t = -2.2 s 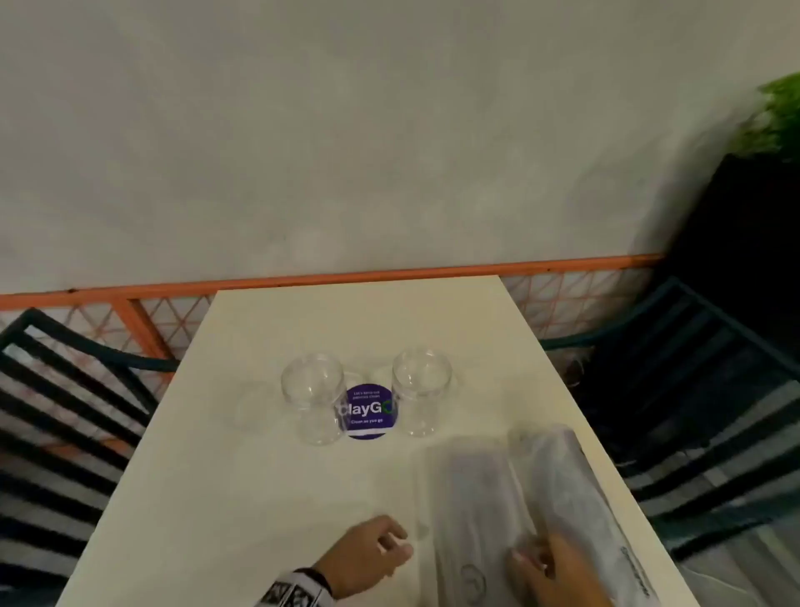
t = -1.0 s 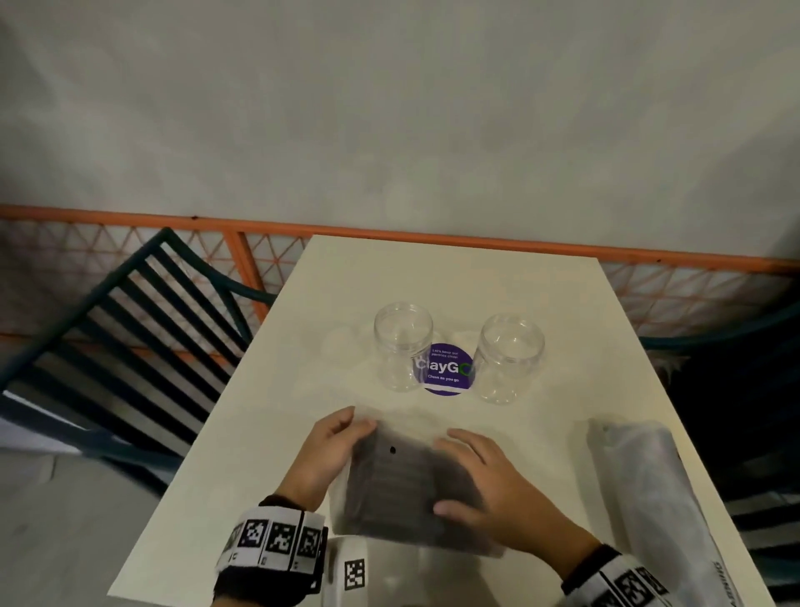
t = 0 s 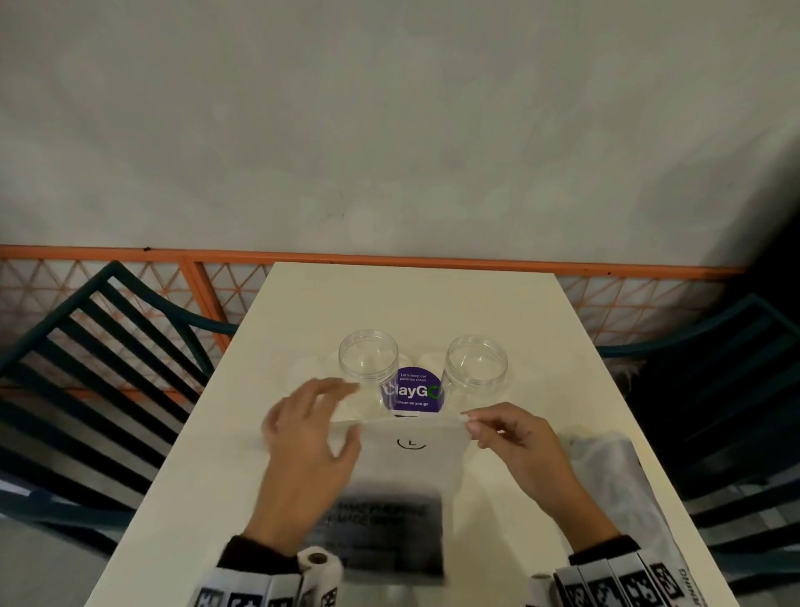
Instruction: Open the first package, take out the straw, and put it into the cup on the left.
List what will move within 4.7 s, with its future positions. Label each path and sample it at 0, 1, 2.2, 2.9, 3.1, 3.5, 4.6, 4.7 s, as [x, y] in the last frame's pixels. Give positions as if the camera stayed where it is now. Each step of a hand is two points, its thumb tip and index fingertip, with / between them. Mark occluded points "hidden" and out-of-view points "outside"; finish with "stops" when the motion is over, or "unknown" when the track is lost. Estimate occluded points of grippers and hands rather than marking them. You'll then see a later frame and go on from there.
frosted plastic bag with printed logo: [390, 498] [421, 488] [414, 477] [412, 473] [411, 479] [427, 489] [419, 483] [421, 481]
bundle of black straws: [385, 536] [416, 526] [411, 528] [410, 527] [409, 539] [424, 541] [421, 516] [422, 515]
left hand: [361, 427]/[363, 390] [313, 419]/[317, 418] [336, 439]/[350, 409] [362, 441]/[362, 427] [368, 449]/[356, 429] [350, 421]/[344, 417] [345, 447]/[340, 431] [341, 433]/[338, 434]
right hand: [469, 426]/[463, 419] [539, 416]/[536, 416] [496, 421]/[488, 417] [468, 438]/[470, 428] [459, 442]/[474, 431] [512, 428]/[512, 423] [488, 440]/[496, 421] [486, 440]/[488, 425]

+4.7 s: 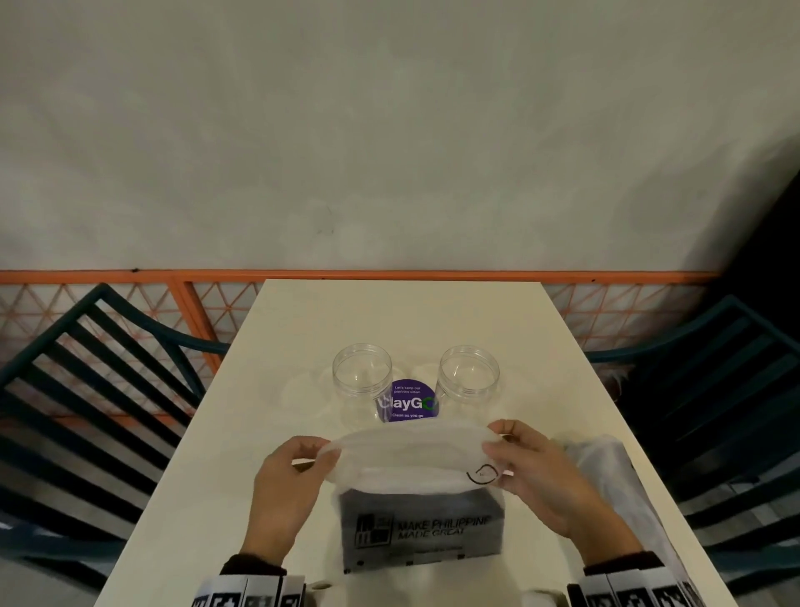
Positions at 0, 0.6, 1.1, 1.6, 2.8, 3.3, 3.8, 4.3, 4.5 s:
frosted plastic bag with printed logo: [419, 493] [414, 495] [413, 490] [413, 476] [419, 487] [425, 505] [409, 504] [416, 501] [409, 495]
bundle of black straws: [421, 527] [418, 529] [415, 517] [415, 498] [420, 499] [425, 525] [412, 514] [416, 505] [408, 495]
left hand: [337, 448]/[334, 450] [353, 469]/[357, 450] [342, 464]/[331, 428] [359, 465]/[362, 460] [353, 470]/[365, 484] [340, 467]/[364, 480] [344, 483]/[319, 461] [338, 506]/[372, 497] [348, 503]/[361, 460]
right hand: [481, 449]/[482, 434] [487, 454]/[483, 441] [488, 459]/[480, 449] [466, 466]/[473, 457] [486, 471]/[476, 482] [509, 479]/[507, 482] [463, 500]/[480, 502] [487, 478]/[501, 472] [468, 477]/[460, 468]

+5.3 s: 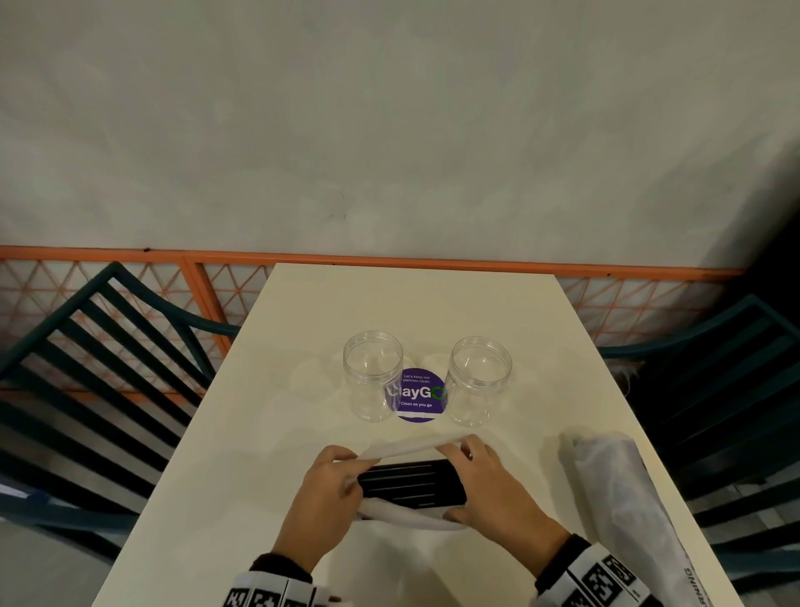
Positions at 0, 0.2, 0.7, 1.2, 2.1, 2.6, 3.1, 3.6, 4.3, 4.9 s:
frosted plastic bag with printed logo: [410, 484] [403, 485] [395, 472] [419, 478] [421, 494] [412, 486] [419, 480] [411, 488] [394, 488] [381, 488]
bundle of black straws: [410, 483] [403, 474] [383, 465] [413, 469] [438, 481] [449, 474] [461, 458] [457, 462] [435, 455] [404, 445]
left hand: [351, 482]/[384, 458] [367, 460]/[399, 451] [371, 444]/[368, 394] [359, 444]/[360, 447] [372, 445]/[369, 455] [387, 463]/[383, 446] [383, 451]/[385, 403] [380, 448]/[383, 443] [376, 432]/[383, 417] [348, 417]/[348, 418]
right hand: [438, 508]/[433, 439] [415, 481]/[398, 444] [412, 472]/[402, 437] [433, 480]/[426, 453] [433, 472]/[435, 447] [430, 478]/[436, 435] [440, 471]/[442, 421] [430, 484]/[440, 424] [406, 516]/[426, 429] [400, 528]/[412, 429]

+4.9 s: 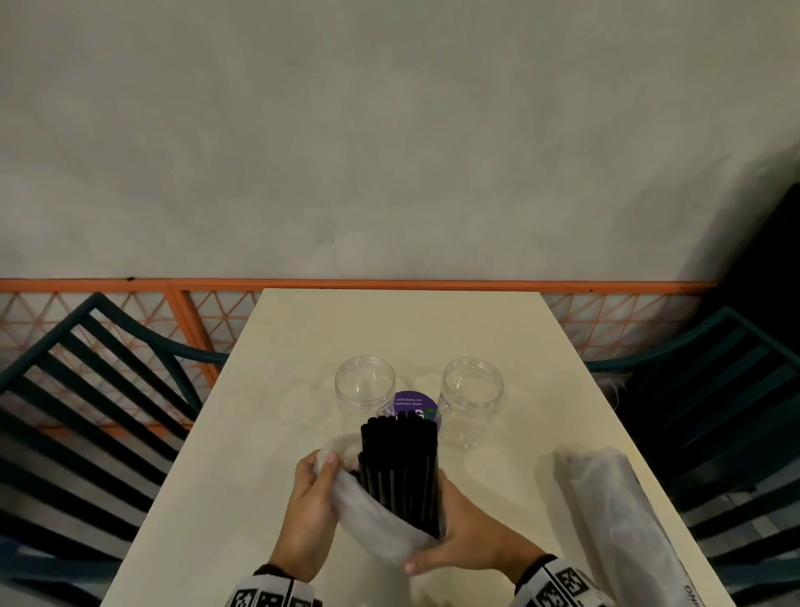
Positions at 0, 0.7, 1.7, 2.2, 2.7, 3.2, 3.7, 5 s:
frosted plastic bag with printed logo: [378, 519] [411, 511] [426, 523] [433, 513] [423, 535] [441, 540] [450, 523] [434, 334]
bundle of black straws: [400, 473] [401, 442] [427, 464] [406, 447] [417, 458] [441, 463] [447, 457] [391, 343]
left hand: [342, 447]/[342, 447] [376, 500]/[352, 468] [435, 536]/[402, 523] [418, 522]/[397, 524] [466, 477]/[386, 374] [462, 463]/[428, 419] [460, 467]/[455, 413] [406, 391]/[344, 320]
right hand: [398, 561]/[407, 456] [443, 494]/[462, 488] [454, 509]/[456, 490] [423, 524]/[443, 452] [438, 522]/[441, 470] [439, 529]/[437, 481] [446, 521]/[447, 486] [425, 338]/[414, 304]

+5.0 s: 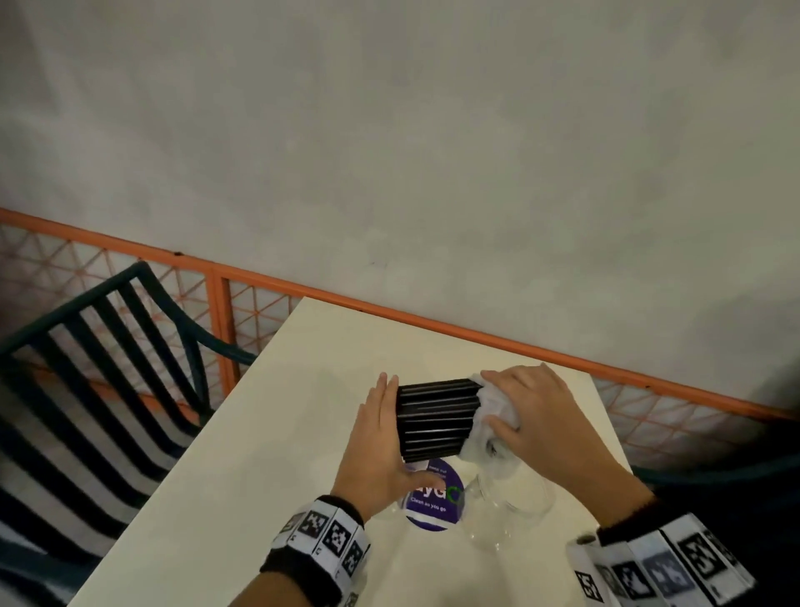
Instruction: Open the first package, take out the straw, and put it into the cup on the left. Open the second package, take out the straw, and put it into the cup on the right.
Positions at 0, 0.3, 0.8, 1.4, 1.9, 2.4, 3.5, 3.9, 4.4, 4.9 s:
frosted plastic bag with printed logo: [498, 423] [492, 410] [472, 362] [424, 371] [427, 317] [500, 602] outside outside outside outside
bundle of black straws: [444, 418] [434, 426] [418, 424] [399, 443] [408, 439] stops
left hand: [450, 482]/[395, 375] [443, 472]/[391, 396] [423, 462]/[382, 411] [385, 433]/[377, 373] [394, 373]/[389, 372] outside/[390, 549] outside outside outside outside
right hand: [485, 424]/[481, 381] [467, 420]/[458, 380] [432, 426]/[414, 393] [437, 480]/[412, 449] [480, 386]/[446, 352] [492, 543]/[488, 530] outside outside outside outside

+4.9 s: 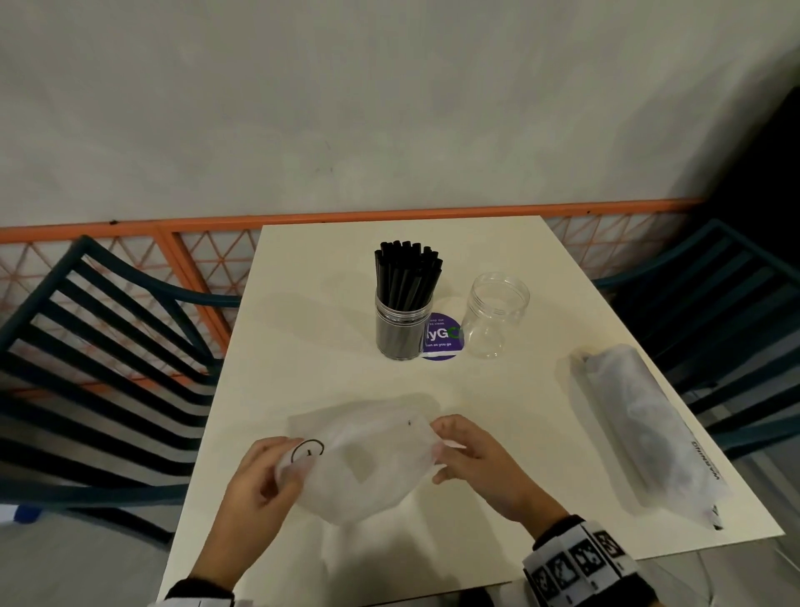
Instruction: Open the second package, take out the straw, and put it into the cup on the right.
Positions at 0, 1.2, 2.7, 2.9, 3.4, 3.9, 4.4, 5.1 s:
frosted plastic bag with printed logo: [362, 458] [352, 459] [470, 444] stops
frosted black-zip bag of straws: [650, 431] [650, 431] [588, 412] [584, 417] [585, 432] [617, 411] [645, 407] [636, 397]
left hand: [311, 468]/[314, 448] [368, 484]/[354, 444] [537, 384]/[538, 384] [534, 389]/[535, 387] [514, 386]/[525, 384] [667, 342]/[656, 337] [667, 340]/[651, 345] [537, 352]/[563, 340]
right hand: [429, 447]/[425, 437] [379, 480]/[385, 469] [600, 447]/[598, 404] [599, 452]/[590, 383] [642, 383]/[638, 389] [672, 352]/[682, 347] [693, 329]/[698, 330] [676, 333]/[694, 323]

